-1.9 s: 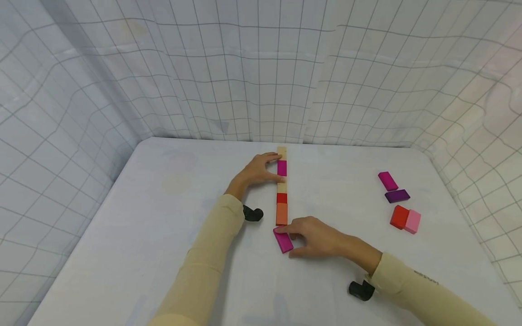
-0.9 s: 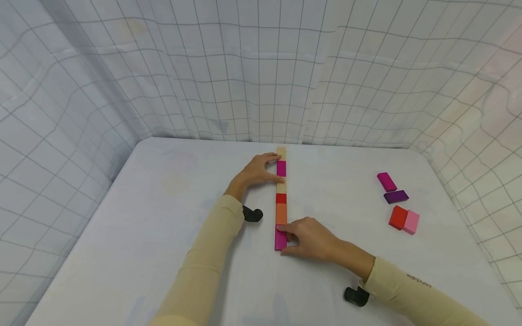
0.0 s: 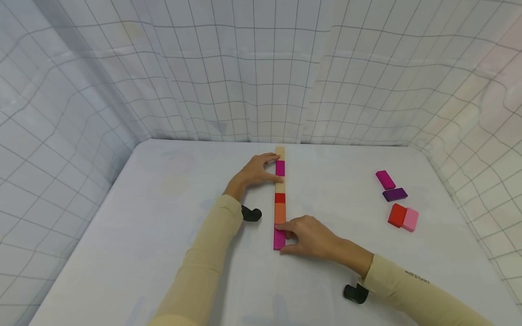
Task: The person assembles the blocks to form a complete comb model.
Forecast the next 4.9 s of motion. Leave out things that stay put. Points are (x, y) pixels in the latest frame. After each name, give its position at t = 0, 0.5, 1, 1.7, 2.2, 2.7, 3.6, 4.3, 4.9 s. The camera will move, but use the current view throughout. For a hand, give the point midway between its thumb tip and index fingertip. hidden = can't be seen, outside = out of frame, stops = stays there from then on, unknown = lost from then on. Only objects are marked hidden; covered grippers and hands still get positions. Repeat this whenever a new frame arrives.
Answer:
light pink block: (410, 219) (410, 219) (410, 219) (410, 219) (410, 219) (414, 222) (419, 205) (363, 173) (329, 158)
right hand: (269, 241) (270, 241) (293, 234) (346, 218) (389, 211) (406, 219) (411, 208) (356, 175) (322, 159)

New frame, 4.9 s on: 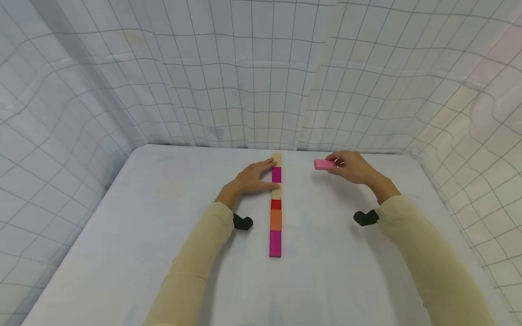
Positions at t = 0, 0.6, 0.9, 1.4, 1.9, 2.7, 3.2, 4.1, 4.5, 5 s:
light pink block: (325, 165) (301, 158) (294, 159) stops
right hand: (318, 166) (294, 158) (288, 158) (284, 158) (284, 156) (309, 161) (328, 170) (373, 203) (382, 219) (381, 223)

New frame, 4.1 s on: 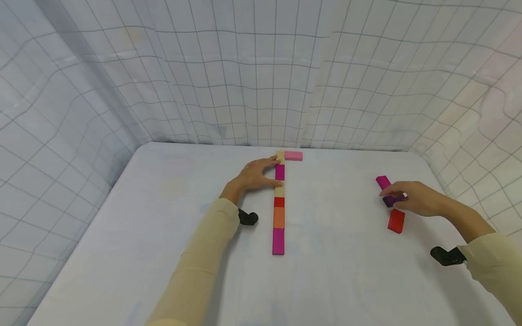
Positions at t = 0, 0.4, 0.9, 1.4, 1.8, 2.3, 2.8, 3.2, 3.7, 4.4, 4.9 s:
red block: (396, 221) (397, 221) (396, 221) (389, 211) (371, 195) (347, 180) (329, 176) (318, 171) (301, 167) (295, 167) (294, 167)
right hand: (377, 201) (386, 217) (386, 222) (379, 213) (362, 198) (338, 182) (321, 177) (309, 173) (293, 168) (287, 167) (286, 168)

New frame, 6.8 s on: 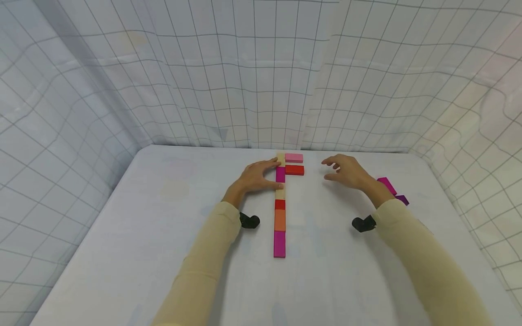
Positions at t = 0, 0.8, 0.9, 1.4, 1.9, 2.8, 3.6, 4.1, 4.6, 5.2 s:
dark purple block: (401, 200) (401, 200) (401, 200) (401, 200) (397, 201) (393, 197) (358, 185) (334, 184) (316, 184) (302, 184)
right hand: (315, 170) (348, 182) (351, 184) (376, 194) (384, 202) (382, 199) (348, 187) (325, 185) (307, 186) (292, 185)

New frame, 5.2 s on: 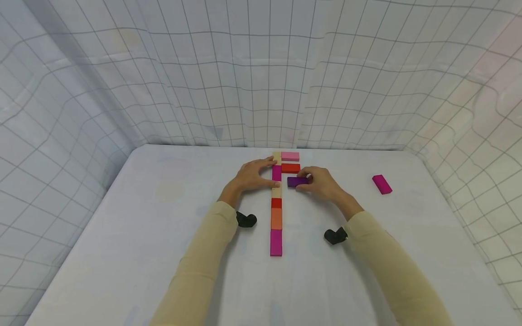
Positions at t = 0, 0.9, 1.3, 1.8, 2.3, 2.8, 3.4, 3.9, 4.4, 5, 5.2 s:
magenta block: (383, 185) (383, 185) (383, 185) (383, 185) (383, 185) (383, 185) (383, 185) (382, 184) (383, 183) (377, 186) (369, 185)
right hand: (288, 183) (283, 184) (282, 184) (289, 184) (307, 184) (335, 182) (360, 182) (371, 185) (375, 185) (370, 188) (363, 187)

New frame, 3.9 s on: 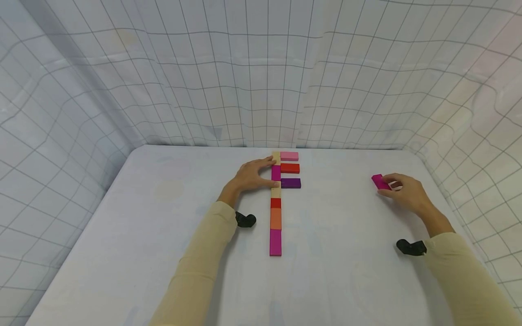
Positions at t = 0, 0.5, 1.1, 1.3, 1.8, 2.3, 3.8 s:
magenta block: (381, 183) (382, 183) (376, 186) (369, 184) (348, 186) (330, 190) (292, 194)
right hand: (371, 185) (374, 185) (369, 187) (363, 186) (344, 188) (326, 192) (286, 196)

